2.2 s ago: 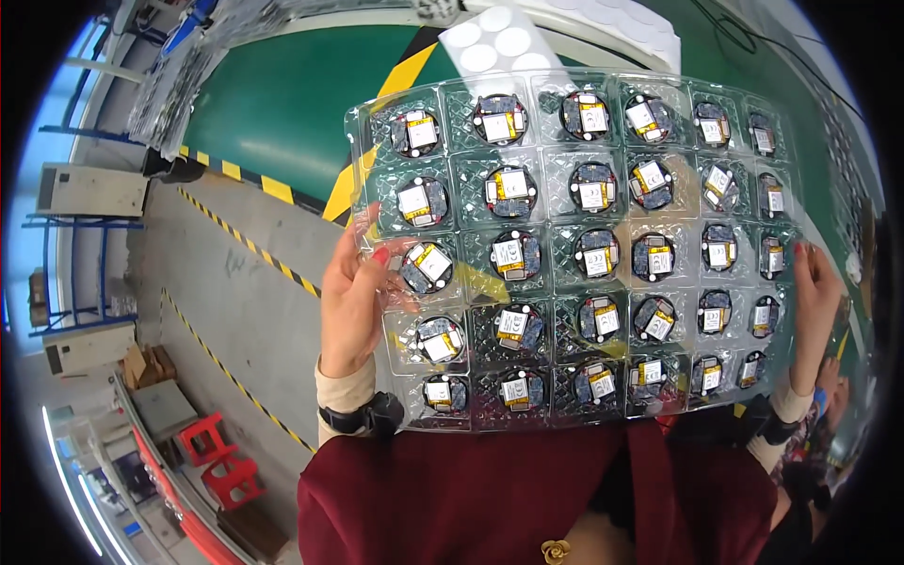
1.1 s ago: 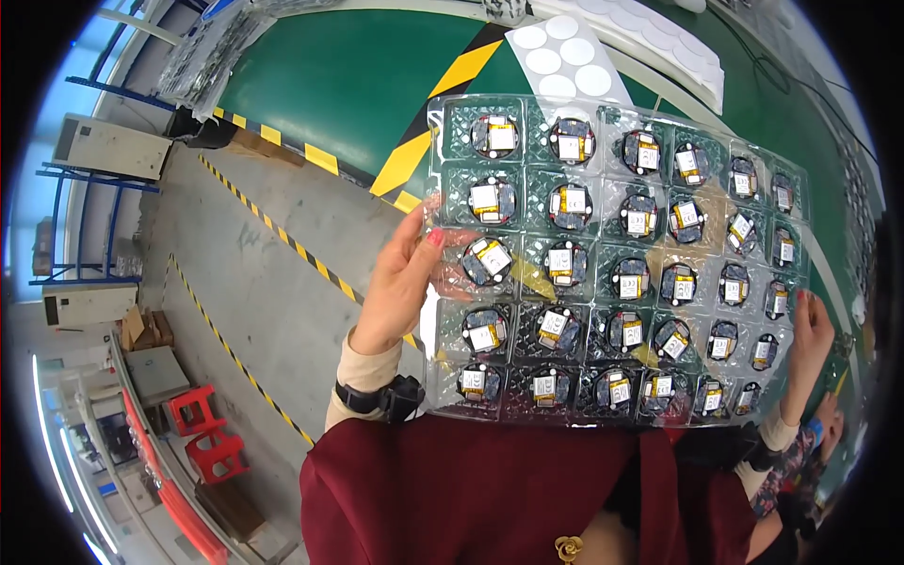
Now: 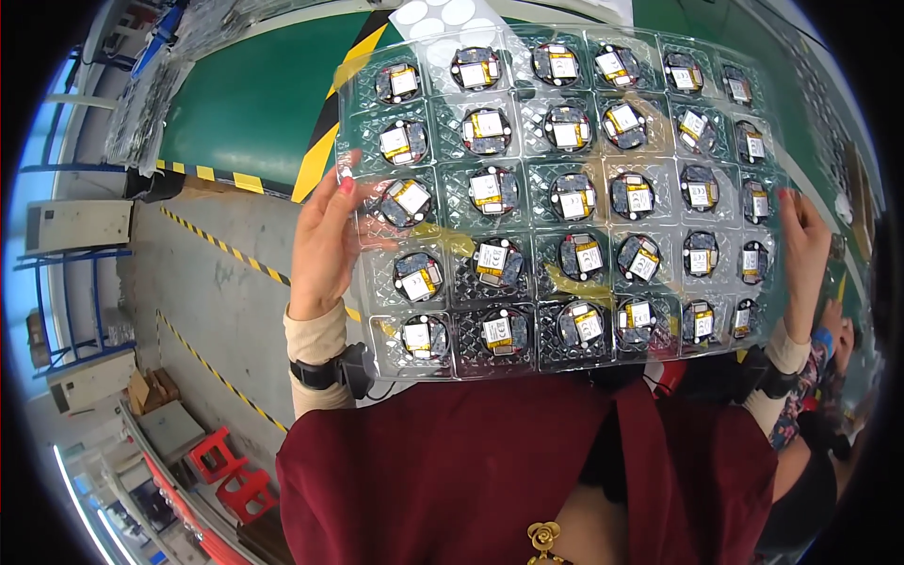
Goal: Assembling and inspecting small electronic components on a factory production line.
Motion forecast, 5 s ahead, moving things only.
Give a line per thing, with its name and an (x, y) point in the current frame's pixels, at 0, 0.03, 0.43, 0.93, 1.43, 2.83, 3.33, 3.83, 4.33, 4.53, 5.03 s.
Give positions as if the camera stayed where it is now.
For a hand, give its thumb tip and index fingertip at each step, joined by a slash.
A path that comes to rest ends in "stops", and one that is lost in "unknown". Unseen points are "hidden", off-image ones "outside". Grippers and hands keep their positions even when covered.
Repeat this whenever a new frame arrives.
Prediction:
clear plastic tray of round electronic modules: (565, 198) (568, 197) (569, 203) (595, 209) (641, 197) (652, 165) (635, 157) (637, 147) (642, 137) (639, 134) (650, 127)
left hand: (349, 181)/(360, 157) (350, 180)/(362, 155) (347, 185)/(358, 159) (360, 179)/(367, 155) (367, 161)/(377, 142) (373, 148)/(372, 129) (366, 150)/(370, 130) (366, 150)/(370, 130) (357, 147)/(363, 126) (358, 148)/(362, 126) (364, 143)/(367, 122)
right hand: (785, 196)/(789, 220) (785, 195)/(790, 220) (782, 193)/(787, 218) (784, 193)/(791, 221) (788, 187)/(791, 205) (791, 179)/(791, 184) (787, 178)/(787, 184) (793, 179)/(792, 183) (798, 177)/(797, 181) (800, 177)/(799, 181) (805, 172)/(805, 178)

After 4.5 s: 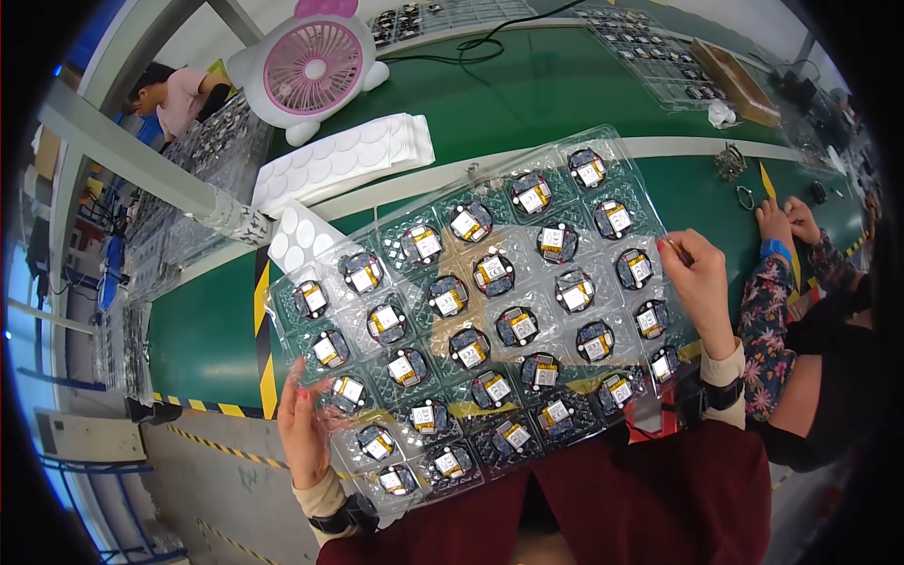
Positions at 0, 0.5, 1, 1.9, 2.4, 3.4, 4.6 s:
clear plastic tray of round electronic modules: (484, 325) (492, 314) (498, 314) (492, 317) (499, 313) (511, 309) (521, 337)
left hand: (302, 390)/(299, 362) (305, 385)/(301, 358) (304, 383)/(303, 357) (304, 384)/(303, 357) (304, 380)/(301, 354) (307, 378)/(305, 350) (319, 388)/(317, 361)

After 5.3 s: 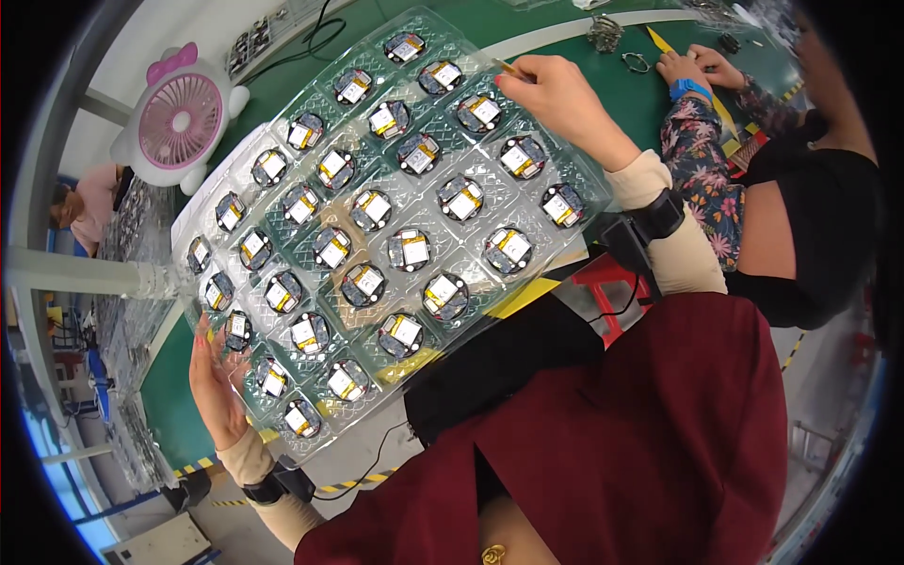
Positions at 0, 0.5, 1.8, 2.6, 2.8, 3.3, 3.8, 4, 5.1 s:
clear plastic tray of round electronic modules: (367, 230) (371, 221) (448, 11) outside outside outside outside stops
metal tweezers with yellow band: (517, 73) (539, 72) outside hidden hidden hidden (470, 33) (404, 156) (363, 373)
left hand: (198, 338)/(206, 316) (212, 371)/(220, 335) (286, 86)/(318, 75) (329, 16)/(376, 35) (342, 16)/(387, 34) (473, 60)/(466, 56) (404, 198)/(410, 172) (310, 257)/(294, 225) (236, 375)/(237, 361)
right hand: (506, 81)/(522, 87) (526, 89)/(530, 102) outside outside outside outside (432, 0)/(422, 7) (340, 122)/(313, 145) (284, 361)/(246, 337)

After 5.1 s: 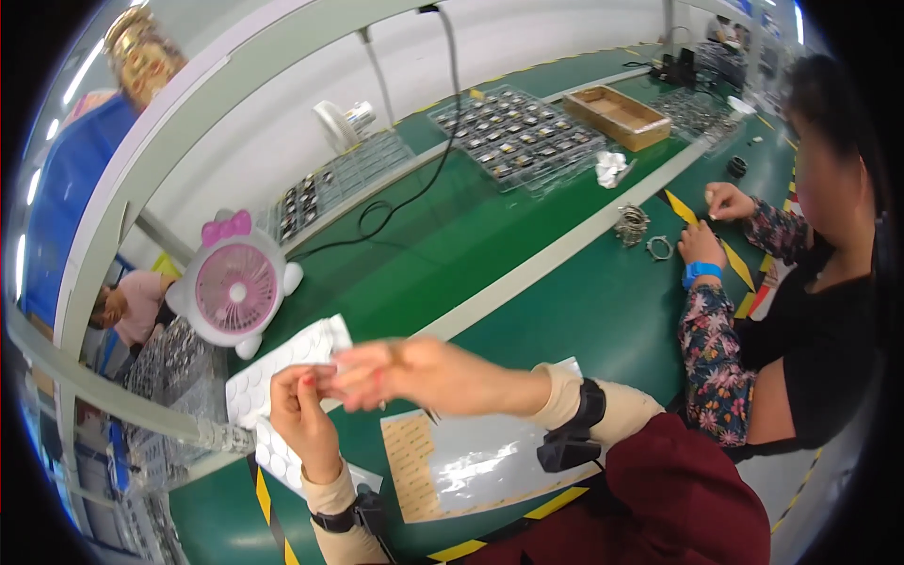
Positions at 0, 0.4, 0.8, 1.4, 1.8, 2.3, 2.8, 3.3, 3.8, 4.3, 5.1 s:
metal tweezers with yellow band: (424, 407) (406, 394) (409, 410) (398, 432) (397, 433) (399, 436) (411, 410) (411, 412) (423, 379) (438, 371) (454, 363)
left hand: (309, 379)/(315, 370) (305, 384)/(312, 369) (327, 397)/(329, 381) (310, 402)/(306, 388) (335, 407)/(332, 395) (326, 405)/(329, 397) (330, 392)/(340, 384) (352, 400)/(352, 369) (360, 408)/(355, 357) (376, 418)/(372, 405) (390, 385)/(391, 386)
right hand: (376, 375)/(343, 354) (377, 374)/(340, 341) (369, 363)/(349, 400) (366, 447)/(334, 401) (368, 451)/(335, 400) (370, 449)/(329, 397) (365, 412)/(341, 385) (372, 404)/(356, 393) (377, 377)/(373, 377) (397, 380)/(399, 373) (410, 383)/(414, 382)

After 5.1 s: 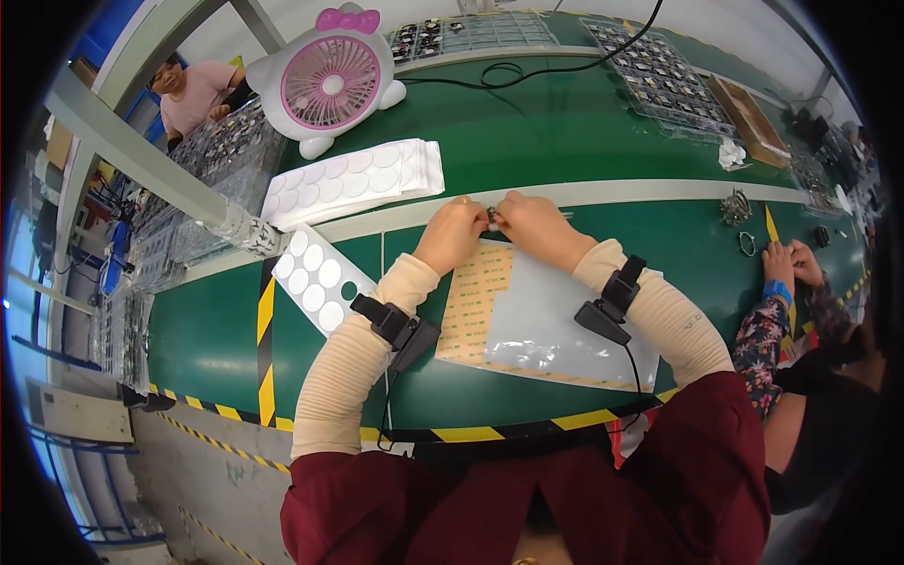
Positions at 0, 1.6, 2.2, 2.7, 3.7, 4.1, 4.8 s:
grey and tan adhesive backing sheet: (547, 316) (547, 316) (547, 316) (547, 316) (547, 316) (547, 316) (530, 330)
small clump of adhesive scraps: (490, 218) (511, 201) (517, 208) (439, 207) (449, 234) (453, 243) (461, 258)
left hand: (480, 213)/(478, 216) (488, 187)/(499, 180) (487, 196)/(497, 188) (437, 188)/(446, 176) (446, 209)/(461, 205) (413, 199)/(428, 206) (459, 227)/(471, 221)
right hand: (505, 218)/(509, 219) (525, 194)/(528, 185) (532, 207)/(536, 198) (535, 177)/(525, 169) (495, 206)/(499, 199) (499, 251)/(500, 239) (498, 335)/(499, 328)

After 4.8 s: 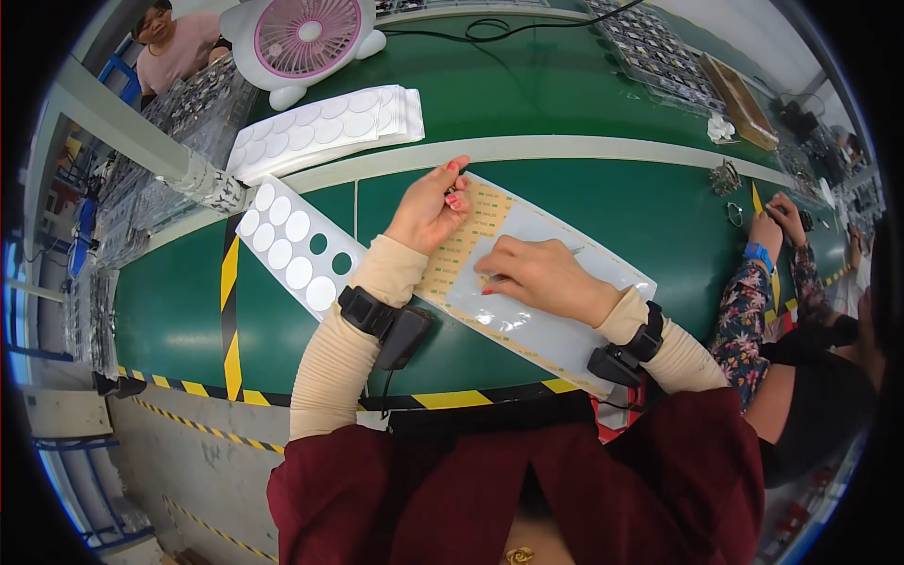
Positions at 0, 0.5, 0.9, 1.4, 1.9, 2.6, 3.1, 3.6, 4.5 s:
metal tweezers with yellow band: hidden (577, 242) (577, 240) (590, 164) (592, 167) (598, 170) (602, 172) (587, 192) (606, 208)
grey and tan adhesive backing sheet: (531, 280) (553, 274) (553, 274) (553, 274) (553, 274) (553, 274) (553, 274) (538, 281) (541, 296)
small clump of adhesive scraps: (452, 198) (475, 181) (480, 172) (512, 180) (501, 167) (489, 160) (470, 162) hidden hidden
left hand: (451, 162)/(464, 158) (472, 149)/(486, 148) (485, 140)/(498, 139) (515, 148)/(528, 149) (503, 140)/(515, 143) (491, 136)/(501, 127) (479, 128)/(491, 118) (566, 51)/(564, 36) (286, 144)/(310, 131)
right hand: (497, 284)/(499, 275) (527, 265)/(525, 256) (550, 259)/(553, 250) (543, 159)/(554, 151) (540, 158)/(538, 154) (553, 133)/(546, 126) (553, 183)/(571, 168) (540, 209)/(547, 194) (552, 231)/(546, 220)

